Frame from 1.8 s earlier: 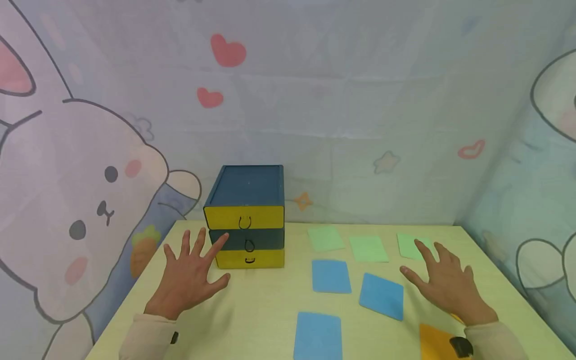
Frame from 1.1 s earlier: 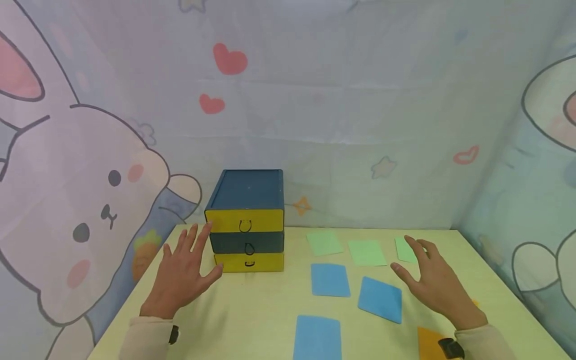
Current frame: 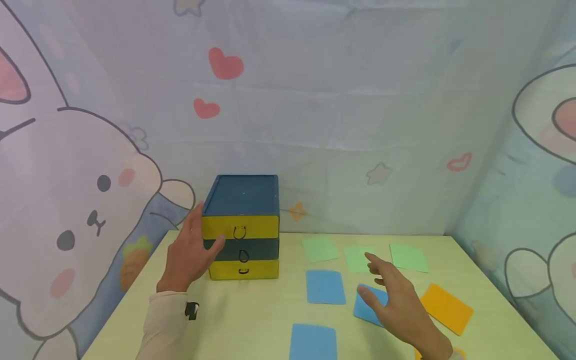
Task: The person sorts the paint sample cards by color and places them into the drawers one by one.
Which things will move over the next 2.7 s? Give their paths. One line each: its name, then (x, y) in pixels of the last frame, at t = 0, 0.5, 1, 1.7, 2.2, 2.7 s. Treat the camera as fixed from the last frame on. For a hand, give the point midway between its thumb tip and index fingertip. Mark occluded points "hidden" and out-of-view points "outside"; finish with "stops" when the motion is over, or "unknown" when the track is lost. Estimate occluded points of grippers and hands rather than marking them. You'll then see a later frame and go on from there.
right hand: (355, 264) (330, 276) (294, 275) (257, 265) (251, 253) (245, 240)

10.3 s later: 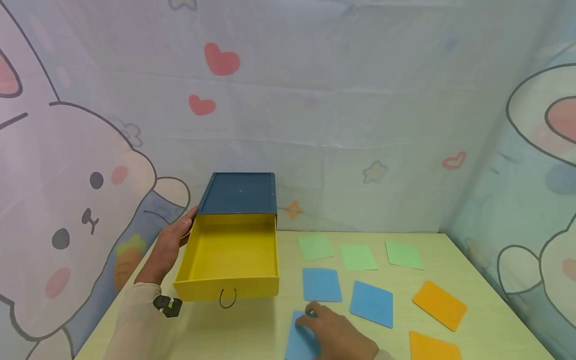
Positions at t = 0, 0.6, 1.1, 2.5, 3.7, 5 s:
blue paint sample card: (309, 336) (304, 319) (306, 300) (299, 257) (243, 239) (243, 263)
right hand: (295, 337) (296, 314) (298, 297) (291, 258) (242, 243) (242, 262)

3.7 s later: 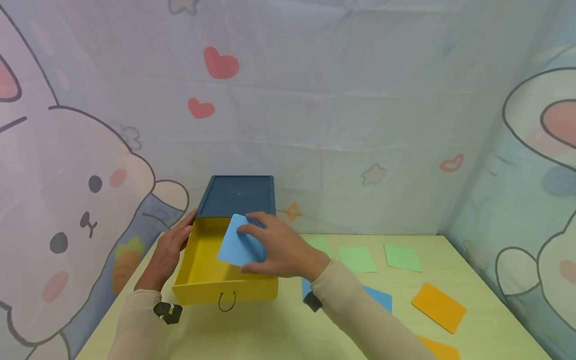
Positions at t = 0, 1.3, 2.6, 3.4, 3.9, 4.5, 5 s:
blue paint sample card: (242, 242) (243, 266) stops
right hand: (241, 246) (241, 265) (252, 241) (310, 262) (314, 283) stops

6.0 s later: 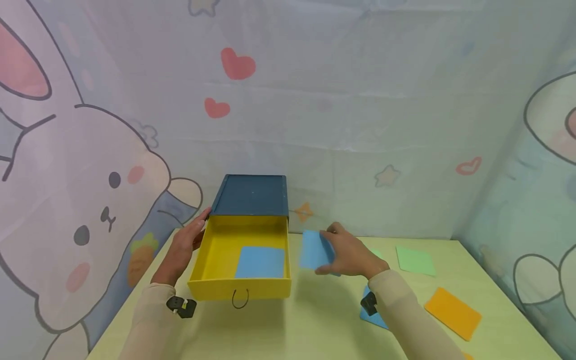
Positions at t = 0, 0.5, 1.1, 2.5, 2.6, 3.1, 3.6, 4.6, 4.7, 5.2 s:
blue paint sample card: (320, 252) (308, 226) (258, 239) (252, 263) stops
right hand: (314, 247) (303, 224) (257, 236) (252, 260) (252, 260) (249, 248) (281, 227) (349, 281) (354, 288) (371, 300)

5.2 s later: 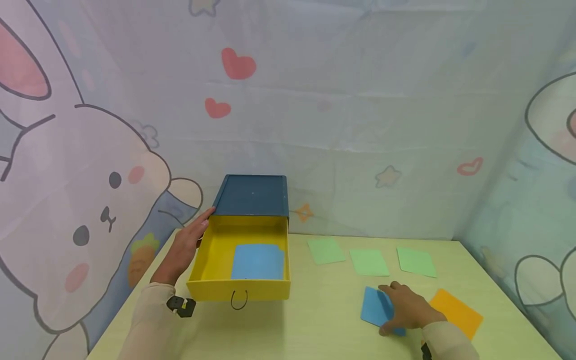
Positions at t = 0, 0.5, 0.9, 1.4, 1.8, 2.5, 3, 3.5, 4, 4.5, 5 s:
blue paint sample card: (382, 310) (381, 313) (380, 311) (370, 299) (364, 295) (348, 274) (336, 263) (310, 249) (277, 240) (255, 248) (254, 259)
right hand: (371, 301) (373, 305) (370, 302) (362, 291) (357, 284) (344, 263) (330, 251) (308, 239) (279, 233) (256, 239) (252, 249)

